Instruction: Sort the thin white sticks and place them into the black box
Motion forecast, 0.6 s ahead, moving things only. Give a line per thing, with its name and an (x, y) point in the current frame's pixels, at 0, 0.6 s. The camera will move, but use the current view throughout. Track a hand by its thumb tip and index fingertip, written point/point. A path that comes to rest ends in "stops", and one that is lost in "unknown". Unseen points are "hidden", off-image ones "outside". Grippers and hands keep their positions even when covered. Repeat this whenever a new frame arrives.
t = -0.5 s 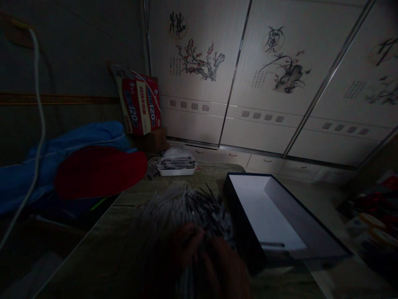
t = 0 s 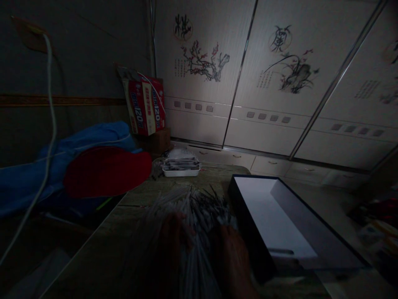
right hand: (223, 238)/(217, 238) (223, 233)/(222, 225)

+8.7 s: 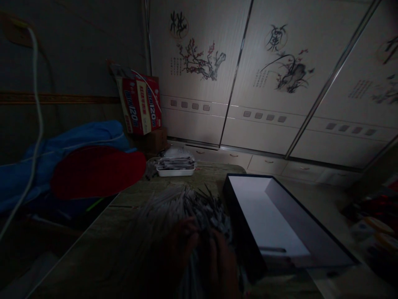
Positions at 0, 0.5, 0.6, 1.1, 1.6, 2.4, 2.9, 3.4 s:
thin white pen-like stick: (204, 228) (233, 217) (233, 216) (209, 227) (195, 230) (196, 231) (193, 233) (193, 235)
right hand: (212, 245)/(207, 233) (229, 236)/(223, 231) (229, 236)/(223, 231) (216, 246)/(210, 238) (204, 253)/(198, 245) (204, 246)/(199, 248) unknown

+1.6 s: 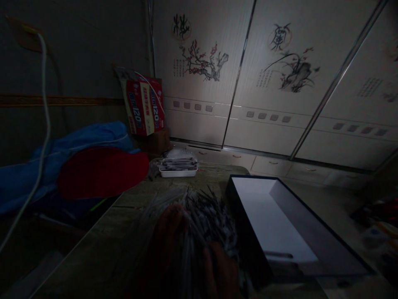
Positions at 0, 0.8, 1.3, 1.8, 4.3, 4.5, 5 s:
thin white pen-like stick: (198, 232) (198, 233) (196, 234) (196, 237) hidden hidden (283, 258)
left hand: (186, 211)/(184, 211) (188, 215)/(185, 219) (178, 211)/(182, 212) (178, 214)/(180, 215) unknown

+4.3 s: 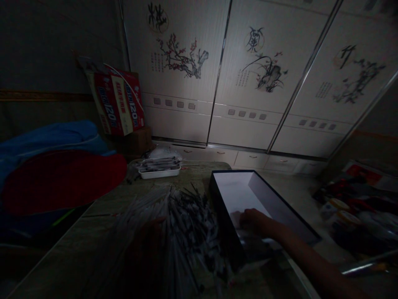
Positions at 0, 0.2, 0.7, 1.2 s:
right hand: (248, 225)/(243, 231) (247, 235)/(240, 238) (244, 215)/(239, 216) (203, 286)/(197, 264)

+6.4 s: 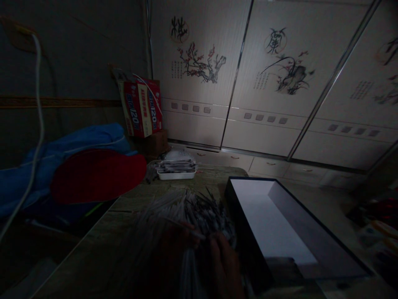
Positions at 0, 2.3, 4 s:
left hand: (178, 219)/(184, 214) (190, 227)/(193, 225) (195, 237)/(196, 231)
right hand: (212, 245)/(207, 242) (209, 250)/(202, 246) (205, 252)/(202, 233)

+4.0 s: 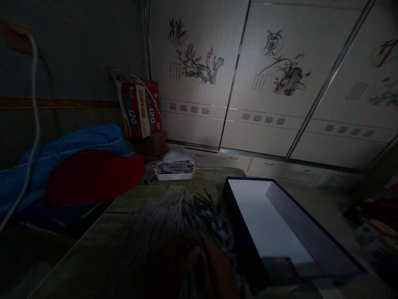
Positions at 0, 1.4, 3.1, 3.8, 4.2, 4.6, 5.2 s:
thin white pen-like stick: hidden (237, 215) (195, 247) (194, 244) (193, 243) (191, 244) (258, 200)
left hand: (192, 238)/(193, 232) (216, 226)/(220, 221) (177, 220)/(180, 220) (180, 220)/(184, 224) (183, 224)/(186, 226) (184, 222)/(188, 228) (176, 226)/(178, 221)
right hand: (202, 253)/(199, 234) (235, 232)/(228, 228) (202, 256)/(196, 256) (200, 256)/(196, 254) (197, 256)/(197, 265) (197, 253)/(195, 274) (260, 221)/(252, 217)

